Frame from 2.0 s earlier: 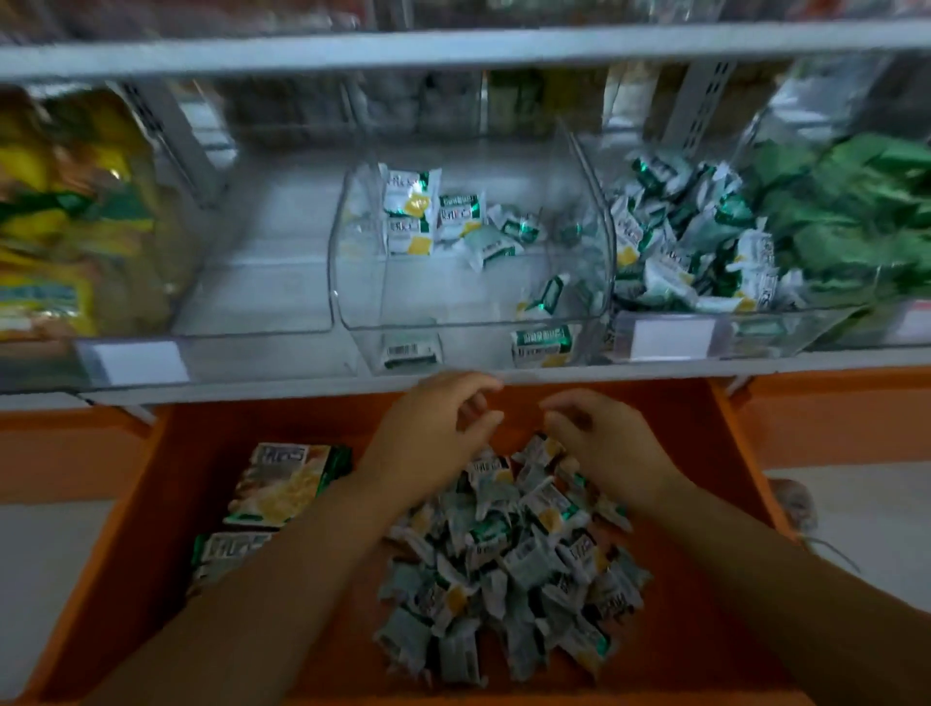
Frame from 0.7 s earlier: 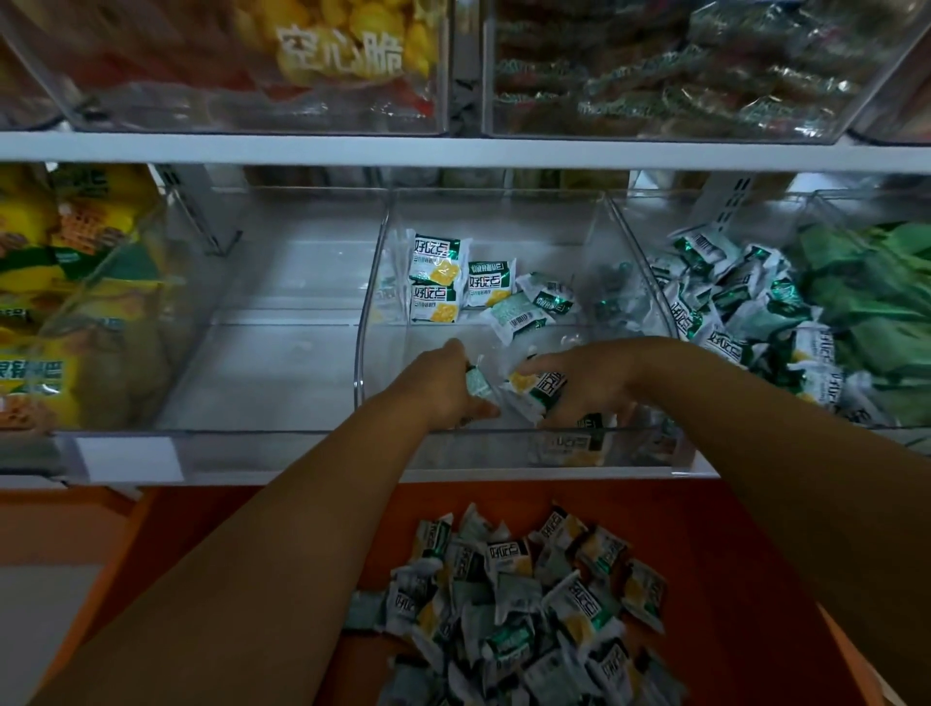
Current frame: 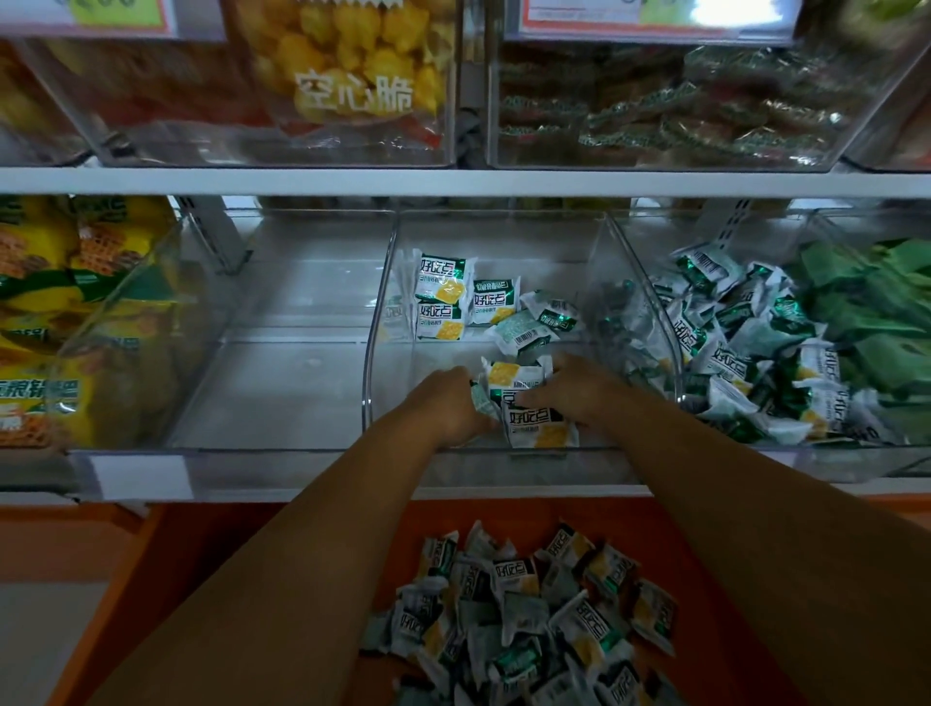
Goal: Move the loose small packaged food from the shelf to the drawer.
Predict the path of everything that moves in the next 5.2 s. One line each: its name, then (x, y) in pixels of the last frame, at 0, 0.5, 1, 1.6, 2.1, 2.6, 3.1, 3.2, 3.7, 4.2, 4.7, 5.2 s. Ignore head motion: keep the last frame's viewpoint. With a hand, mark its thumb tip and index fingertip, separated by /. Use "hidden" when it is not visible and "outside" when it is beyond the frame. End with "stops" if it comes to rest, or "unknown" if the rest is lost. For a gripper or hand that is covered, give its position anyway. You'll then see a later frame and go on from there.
small green-white snack packet: (484, 399) (494, 358) (534, 625) (528, 643) hidden hidden hidden hidden hidden hidden hidden hidden
pair of green-white snack packets: (527, 403) (594, 375) (596, 632) (577, 639) hidden hidden hidden hidden hidden hidden hidden hidden
small green-white snack packet: (442, 278) (442, 278) (442, 278) (442, 278) (442, 278) (442, 278) (482, 315) (490, 331) (495, 337) (530, 598) (534, 639) hidden
small bunch of green-white snack packets: (534, 323) (534, 323) (534, 323) (534, 323) (534, 323) (534, 323) (515, 344) (519, 353) (566, 359) (584, 608) (572, 659) hidden
left hand: (498, 419)/(475, 382) (530, 388)/(492, 314) (563, 652)/(535, 570) (546, 669)/(525, 595) (557, 517)/(562, 457) (488, 345)/(449, 284) (482, 328)/(465, 285) (486, 341)/(467, 296) (507, 356)/(490, 297) (541, 617)/(532, 557) (534, 671)/(519, 592) (509, 447)/(512, 403)
right hand: (512, 400)/(530, 383) (561, 348)/(607, 342) (579, 608)/(598, 586) (566, 646)/(587, 595) (615, 532)/(607, 506) (509, 347)/(528, 314) (499, 364)/(522, 320) (507, 375)/(525, 326) (538, 393)/(552, 327) (568, 652)/(568, 572) outside/(564, 605) (602, 462)/(584, 459)

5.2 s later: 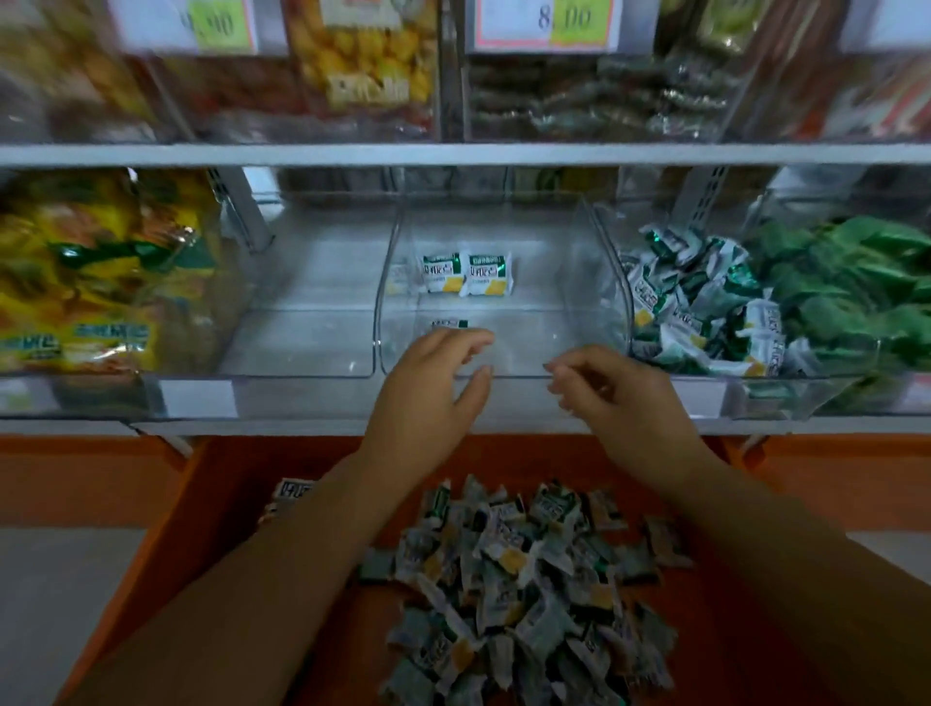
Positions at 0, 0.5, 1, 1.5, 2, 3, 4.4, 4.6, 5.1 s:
small green-white snack packet: (449, 325) (449, 325) (470, 334) (467, 326) (509, 390) (541, 557) hidden hidden hidden
pair of green-white snack packets: (465, 274) (465, 274) (462, 286) (472, 275) (552, 331) (574, 563) hidden hidden hidden
handful of green-white snack packets: hidden hidden hidden hidden hidden (711, 341) (681, 344) (685, 337) (708, 356)
left hand: (487, 365)/(491, 334) (470, 335)/(454, 302) (487, 357)/(458, 326) (486, 355)/(458, 321) (546, 426)/(521, 368) (555, 590)/(547, 519) (676, 350)/(654, 318) (678, 336)/(662, 307) (730, 369)/(722, 336)
right hand: (558, 372)/(544, 371) (476, 281)/(472, 246) (476, 284)/(479, 267) (484, 270)/(497, 266) (569, 346)/(589, 351) (592, 569)/(605, 546) (718, 353)/(731, 304) (721, 351)/(725, 305) (748, 363)/(766, 296)

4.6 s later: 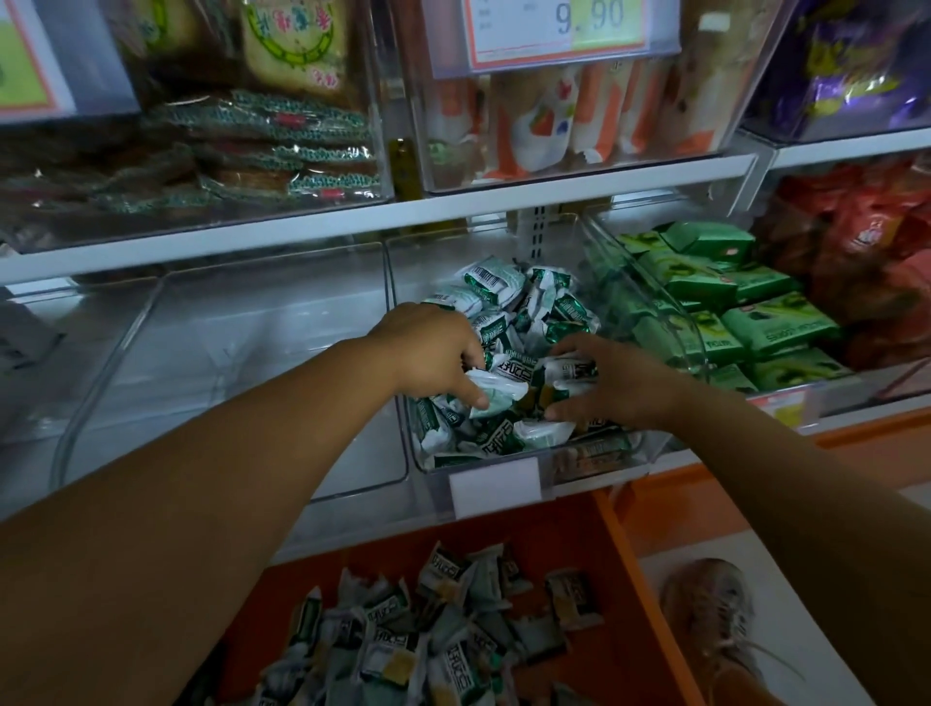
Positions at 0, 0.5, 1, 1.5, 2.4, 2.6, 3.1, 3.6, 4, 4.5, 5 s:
handful of green-white snack packets: (527, 386) (503, 438) (485, 671) (486, 657) hidden hidden hidden hidden hidden hidden hidden
handful of green-white snack packets: hidden hidden (488, 349) (488, 349) (497, 354) (498, 355) (492, 354) (506, 358) (479, 614) (482, 675) hidden
left hand: (493, 402)/(483, 363) (475, 493)/(467, 444) outside/(464, 662) (470, 685)/(468, 617) (472, 354)/(484, 307) (469, 360)/(497, 302) (482, 336)/(488, 326) (490, 340)/(497, 334) (456, 654)/(460, 635) (446, 705)/(471, 657) (483, 562)/(493, 529)
right hand: (544, 410)/(549, 349) (503, 474)/(523, 373) (478, 693)/(493, 619) outside/(509, 601) (511, 388)/(513, 328) (513, 386)/(522, 333) (512, 385)/(527, 337) (523, 381)/(558, 357) (490, 679)/(509, 563) outside/(504, 622) (567, 519)/(563, 490)

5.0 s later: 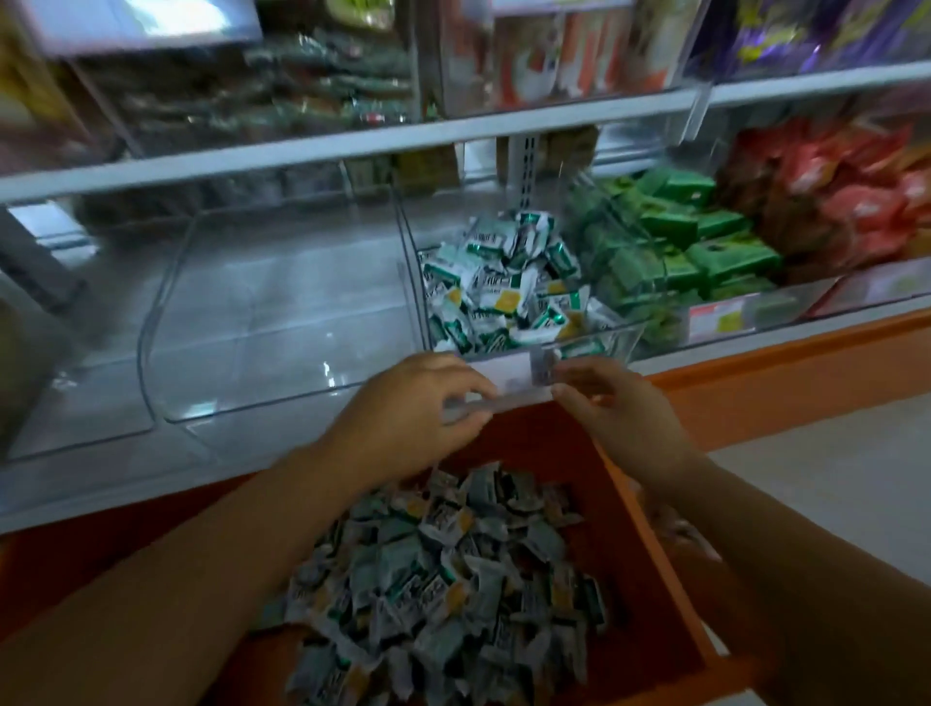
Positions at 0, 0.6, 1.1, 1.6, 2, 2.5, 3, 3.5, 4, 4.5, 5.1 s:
handful of green-white snack packets: (487, 259) (509, 252) (501, 259) (499, 257) (498, 258) (529, 252) (475, 480) (475, 556) hidden hidden hidden
left hand: (491, 412)/(497, 394) (482, 277)/(497, 212) (483, 294)/(489, 220) (488, 273)/(482, 225) (491, 265)/(484, 225) (528, 262)/(510, 205) (474, 502)/(465, 437) (459, 587)/(452, 519) (473, 474)/(480, 439) (507, 273)/(502, 221) (498, 267)/(501, 213)
right hand: (554, 388)/(551, 371) (516, 282)/(528, 210) (506, 315)/(511, 237) (509, 284)/(509, 222) (514, 300)/(504, 232) (552, 295)/(553, 212) (500, 524)/(491, 435) (507, 581)/(500, 507) (519, 481)/(513, 434) (535, 290)/(546, 228) (530, 305)/(535, 253)

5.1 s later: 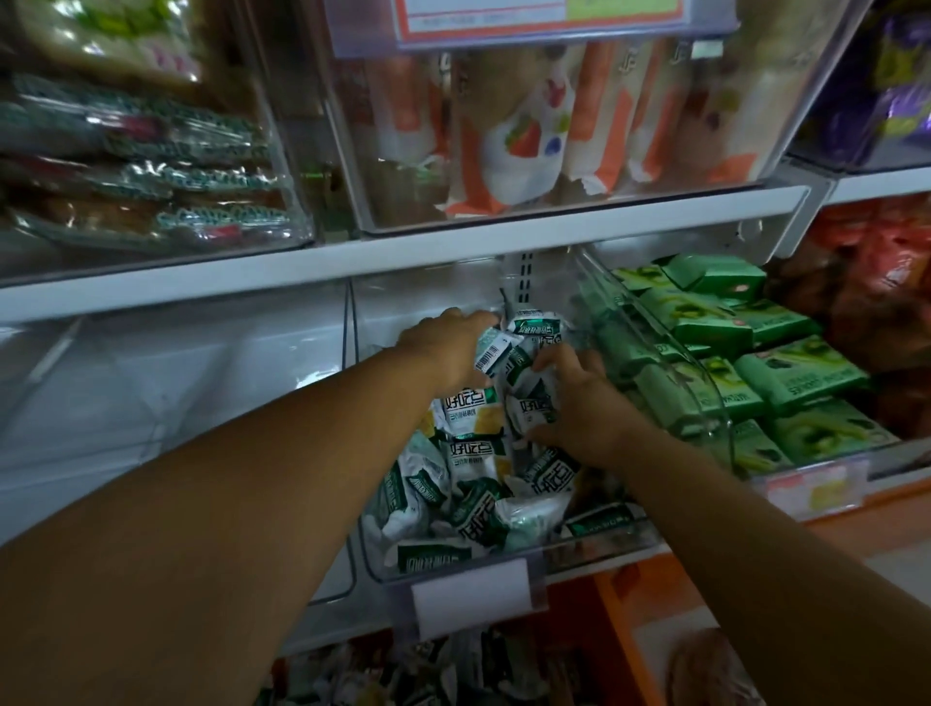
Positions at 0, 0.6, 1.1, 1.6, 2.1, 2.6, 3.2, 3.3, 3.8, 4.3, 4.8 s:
handful of green-white snack packets: (518, 373) (516, 355) (455, 671) outside hidden hidden hidden hidden hidden hidden hidden
handful of green-white snack packets: hidden hidden hidden (500, 413) (500, 413) (500, 413) (505, 432) (504, 433) (512, 408) (519, 412) (517, 428)
left hand: (488, 379)/(494, 308) (472, 387)/(483, 287) outside/(414, 544) outside outside (462, 432)/(483, 369) (462, 438)/(472, 385) (461, 439)/(471, 388) (478, 402)/(478, 366) (475, 408)/(467, 365) (481, 433)/(483, 386)
right hand: (529, 436)/(536, 366) (547, 373)/(563, 307) (488, 692)/(518, 580) outside (534, 673)/(517, 633) (523, 465)/(514, 394) (517, 478)/(514, 415) (521, 483)/(510, 414) (521, 422)/(525, 374) (539, 416)/(546, 349) (538, 442)/(543, 376)

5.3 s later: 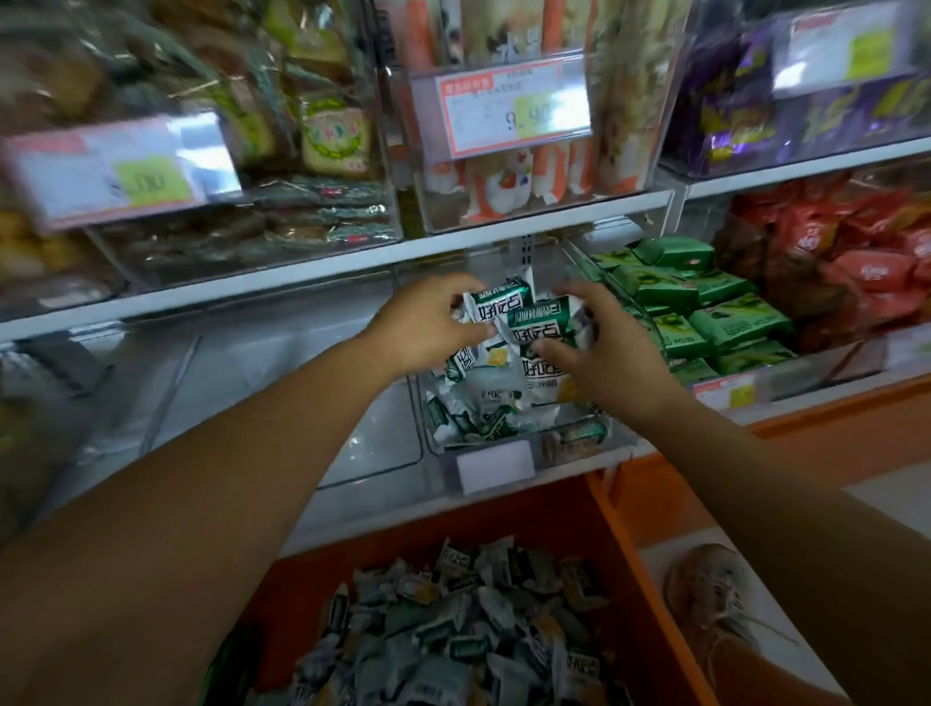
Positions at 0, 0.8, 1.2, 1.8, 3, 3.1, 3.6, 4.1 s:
handful of green-white snack packets: (519, 332) (484, 644) hidden hidden hidden hidden hidden hidden
handful of green-white snack packets: hidden (490, 410) (490, 410) (486, 418) (477, 326) (474, 355) (483, 623) (489, 610)
left hand: (496, 326)/(489, 292) (462, 662)/(452, 620) (468, 607)/(474, 575) (469, 415)/(477, 381) (462, 320)/(448, 268) (451, 354)/(437, 304) (464, 648)/(456, 608) (462, 624)/(466, 579)
right hand: (536, 336)/(553, 280) (511, 667)/(522, 605) (514, 579)/(518, 530) (506, 428)/(506, 411) (509, 360)/(539, 345) (518, 394)/(555, 378) (524, 629)/(535, 608) (524, 600)/(537, 547)

